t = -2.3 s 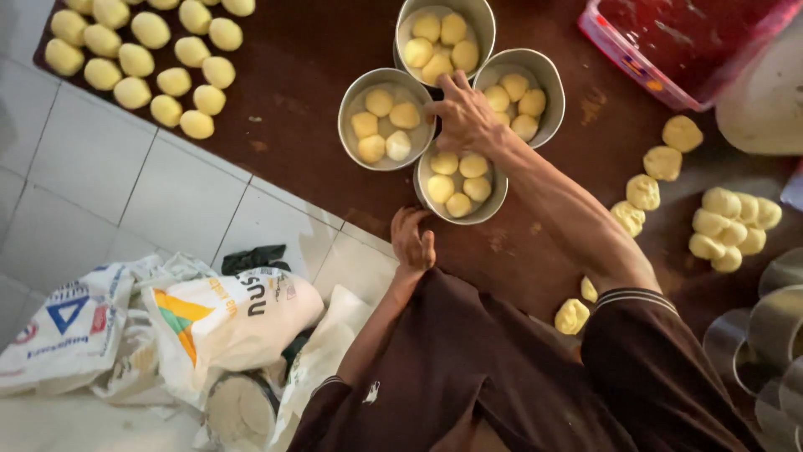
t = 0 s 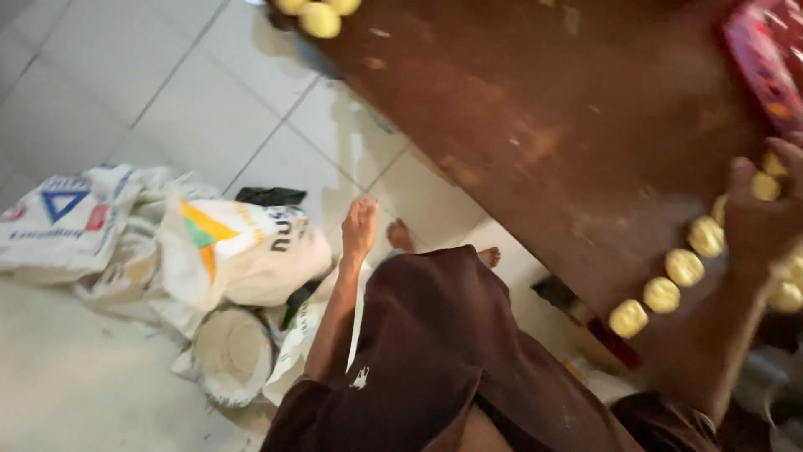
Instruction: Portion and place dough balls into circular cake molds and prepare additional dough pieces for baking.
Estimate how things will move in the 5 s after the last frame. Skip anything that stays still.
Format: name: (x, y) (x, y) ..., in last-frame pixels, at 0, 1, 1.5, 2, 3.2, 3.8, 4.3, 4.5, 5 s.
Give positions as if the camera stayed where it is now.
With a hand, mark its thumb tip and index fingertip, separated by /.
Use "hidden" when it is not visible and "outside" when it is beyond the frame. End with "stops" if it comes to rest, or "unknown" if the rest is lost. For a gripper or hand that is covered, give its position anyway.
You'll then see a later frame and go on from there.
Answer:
four-pan round metal mold set: hidden (348, 3) (348, 3) (348, 3) (348, 3) outside outside outside outside
four-pan round metal mold set: hidden (342, 10) (342, 10) (342, 10) (342, 10) (342, 10) (352, 99) (359, 104) (241, 87)
left hand: (374, 214)/(371, 205) (186, 209)/(194, 213) (158, 123)/(162, 132) (194, 23)/(194, 28) outside outside outside outside outside
right hand: (712, 157)/(713, 140) (157, 20)/(153, 13) (139, 75)/(141, 61) (234, 68)/(241, 58) (263, 157)/(271, 159) (322, 98)/(333, 98) (335, 63)/(361, 58) (342, 72)/(356, 67) (242, 69)/(246, 64)

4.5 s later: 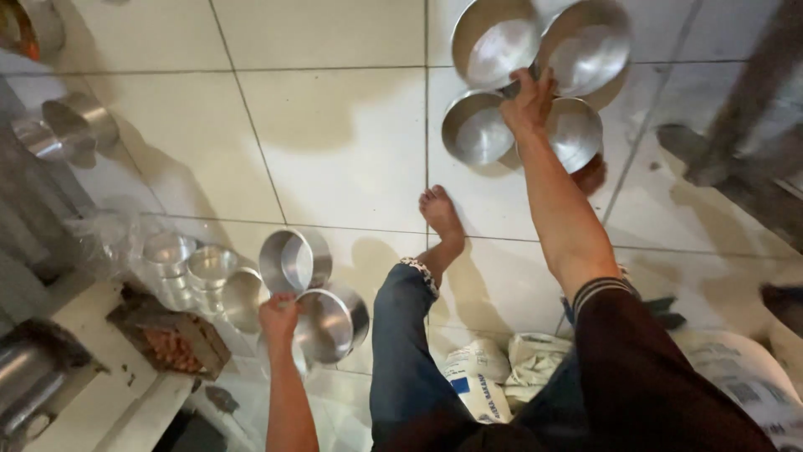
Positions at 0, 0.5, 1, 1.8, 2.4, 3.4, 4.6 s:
four-pan round metal mold set: (292, 305) (284, 273) (240, 224) outside hidden hidden hidden
four-pan round metal mold set: (537, 88) (455, 227) (516, 280) outside outside hidden hidden
left hand: (298, 299)/(293, 294) (272, 261)/(280, 268) (221, 249)/(218, 227) unknown
right hand: (509, 98)/(515, 72) (458, 232)/(453, 223) (522, 302)/(517, 276) outside unknown

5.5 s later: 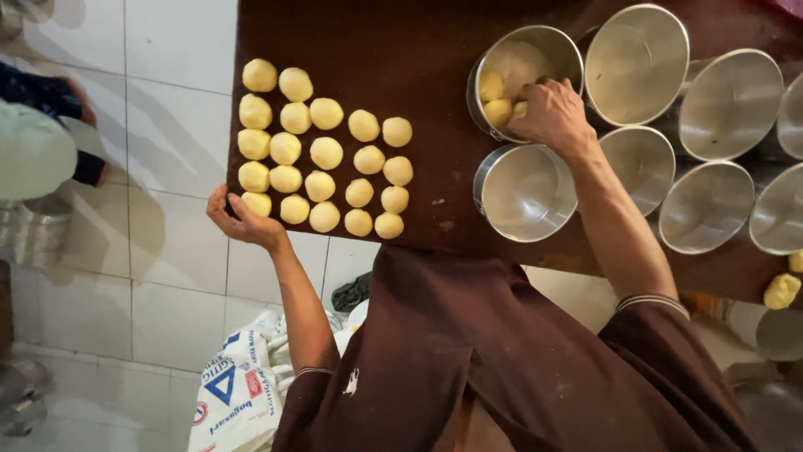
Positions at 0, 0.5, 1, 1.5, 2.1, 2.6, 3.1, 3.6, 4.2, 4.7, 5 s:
three yellow dough balls: (502, 103) (493, 123) stops
two yellow dough balls: (277, 80) (277, 80) (315, 82) (518, 71) (508, 94) stops
three yellow dough balls: (363, 124) (363, 124) (363, 124) (363, 124) (363, 124) (355, 150) (496, 198) (498, 201) (494, 210) (490, 217) (490, 217)
two yellow dough balls: (275, 114) (275, 114) (275, 114) (275, 114) (275, 114) (275, 114) (275, 114) (275, 114) (248, 131) (403, 163) (521, 188)
left hand: (231, 197)/(226, 189) (228, 202)/(222, 194) (232, 202)/(225, 194) (247, 194)/(237, 189) (240, 203)/(231, 198) (237, 203)/(230, 200) (233, 198)/(226, 195) (233, 208)/(226, 204) (202, 239)/(194, 215) (214, 234)/(221, 211) (208, 224)/(209, 208)
right hand: (519, 121)/(521, 99) (313, 105)/(307, 70) (301, 91)/(314, 66) (518, 80)/(534, 59) (335, 148)/(335, 102) (345, 162)/(354, 143) (508, 200)/(518, 193) (499, 201)/(507, 185) (229, 143)/(226, 112) (374, 167)/(388, 153) (504, 185)/(517, 181)

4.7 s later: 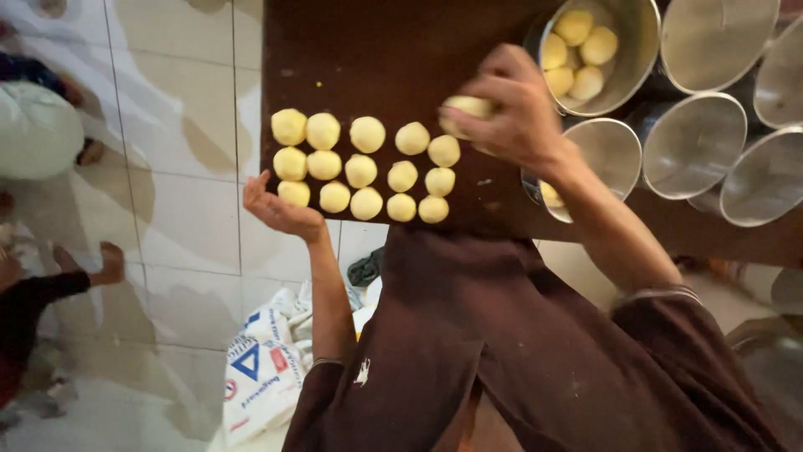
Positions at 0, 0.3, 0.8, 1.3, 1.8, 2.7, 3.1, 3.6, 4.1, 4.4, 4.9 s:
two yellow dough balls: (467, 114) (585, 144) (580, 145) (576, 163) stops
three yellow dough balls: (408, 141) (408, 141) (408, 141) (385, 136) (378, 141) (635, 137) (639, 154) stops
two yellow dough balls: (306, 129) (306, 129) (306, 129) (306, 129) (306, 129) (306, 129) (306, 129) (271, 136) (487, 127) (705, 121) (669, 144)
left hand: (265, 197)/(267, 174) (259, 187)/(255, 170) (259, 180)/(258, 168) (255, 190)/(248, 177) (255, 183)/(254, 169) (251, 202)/(246, 182) (258, 198)/(263, 176) (237, 211)/(239, 181) (251, 210)/(260, 186) (258, 201)/(258, 173) (249, 205)/(249, 179)
right hand: (449, 113)/(464, 97) (578, 136)/(592, 132) (568, 166)/(589, 144) (376, 147)/(390, 131) (376, 158)/(385, 142) (641, 156)/(671, 125) (660, 150)/(681, 125) (261, 146)/(250, 96) (471, 134)/(485, 110) (692, 121)/(716, 111) (537, 156)/(547, 124)

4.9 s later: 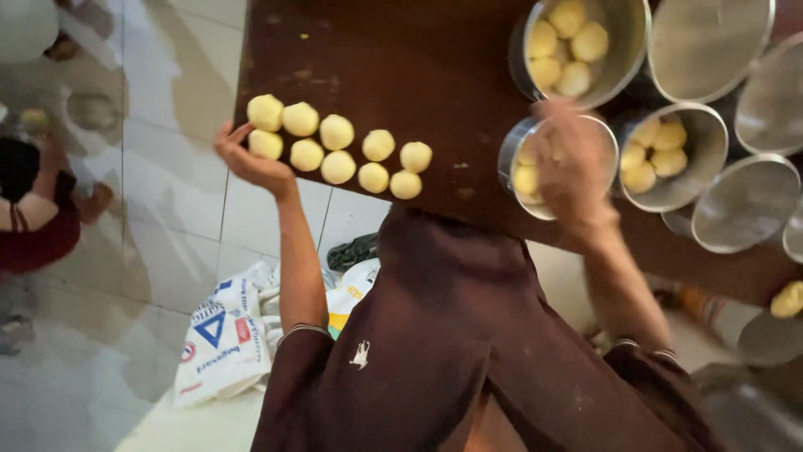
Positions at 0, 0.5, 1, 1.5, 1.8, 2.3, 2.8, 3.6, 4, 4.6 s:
three yellow dough balls: (376, 144) (358, 147) (361, 153) (543, 85) (658, 42) (660, 79) stops
two yellow dough balls: (282, 116) (282, 116) (282, 116) (282, 116) (282, 116) (282, 116) (268, 122) (699, 49) (695, 66) (695, 66)
three yellow dough balls: (373, 177) (373, 177) (373, 177) (373, 177) (373, 177) (373, 177) (373, 177) (373, 177) (373, 177) (611, 115)
left hand: (227, 149)/(231, 124) (217, 153)/(226, 129) (230, 151)/(242, 133) (236, 139)/(245, 123) (238, 143)/(241, 128) (235, 152)/(244, 130) (227, 157)/(229, 134) (247, 156)/(249, 136) (235, 165)/(242, 141) (240, 173)/(243, 148)
right hand: (531, 136)/(546, 103) (347, 153)/(355, 144) (360, 162)/(365, 142) unknown

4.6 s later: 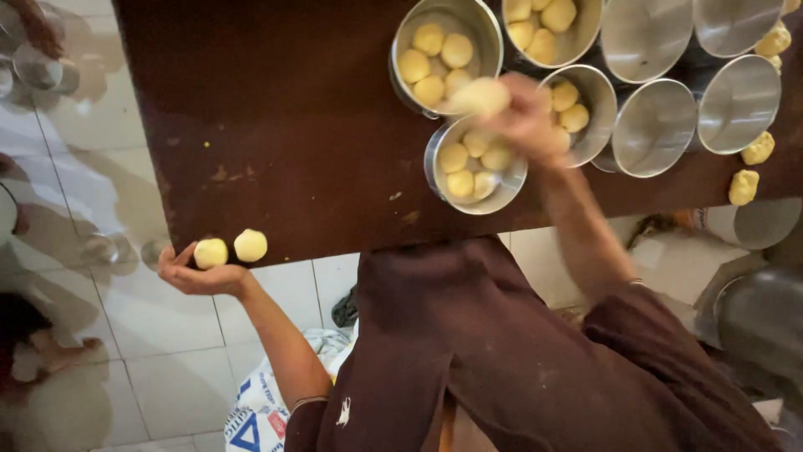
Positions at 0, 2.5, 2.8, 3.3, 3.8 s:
four-pan round metal mold set: (512, 88) (512, 88) (512, 88) (512, 88) (444, 141)
three yellow dough balls: (482, 98) (560, 85) stops
left hand: (171, 275)/(170, 250) (288, 222)/(272, 213) (298, 208)/(283, 199) (355, 196)/(335, 157) (256, 218)/(249, 189)
right hand: (470, 126)/(471, 102) (569, 59)/(572, 56) (484, 145)/(521, 80) (419, 182)/(422, 101) (420, 177)/(407, 139)

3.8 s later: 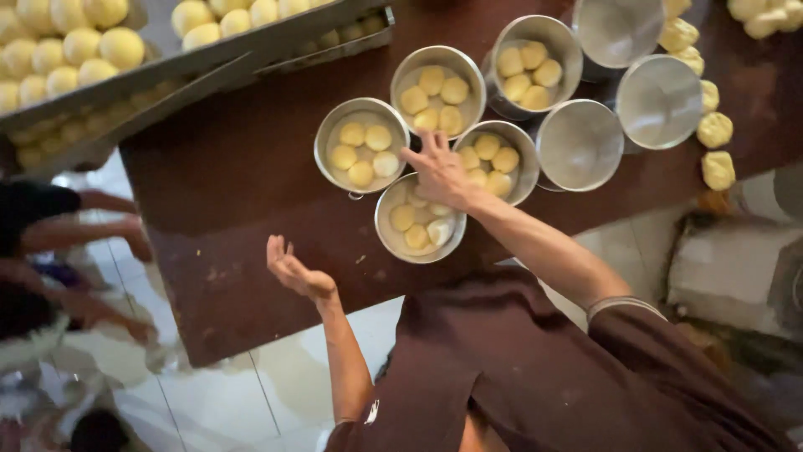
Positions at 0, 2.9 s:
left hand: (286, 258)/(278, 237) (374, 187)/(347, 186)
right hand: (420, 191)/(400, 162) outside

